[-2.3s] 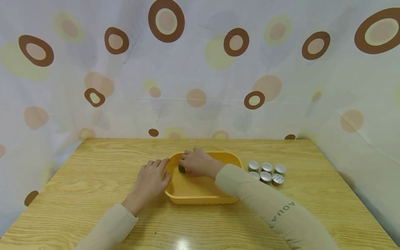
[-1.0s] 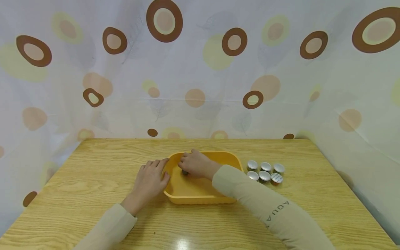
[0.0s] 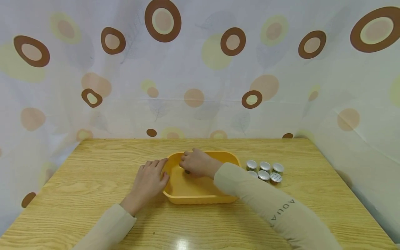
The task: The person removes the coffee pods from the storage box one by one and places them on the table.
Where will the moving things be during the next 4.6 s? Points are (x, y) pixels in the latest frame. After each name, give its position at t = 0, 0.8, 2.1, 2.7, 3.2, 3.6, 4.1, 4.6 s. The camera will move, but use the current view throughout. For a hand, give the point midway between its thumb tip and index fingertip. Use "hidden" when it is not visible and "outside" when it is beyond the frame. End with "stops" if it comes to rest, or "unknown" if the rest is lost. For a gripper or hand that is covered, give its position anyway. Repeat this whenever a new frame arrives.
dark coffee pod with foil lid: (188, 170) (195, 171) (220, 169) (229, 166) (240, 163) (251, 165) (261, 172) (266, 178)
right hand: (192, 168) (199, 169) (221, 169) (229, 166) (238, 163) (249, 165) (259, 171) (263, 176)

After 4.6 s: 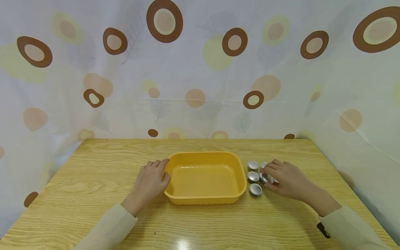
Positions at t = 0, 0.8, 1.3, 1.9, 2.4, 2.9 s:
dark coffee pod with foil lid: (267, 179) (269, 186) stops
right hand: (265, 177) (267, 185) stops

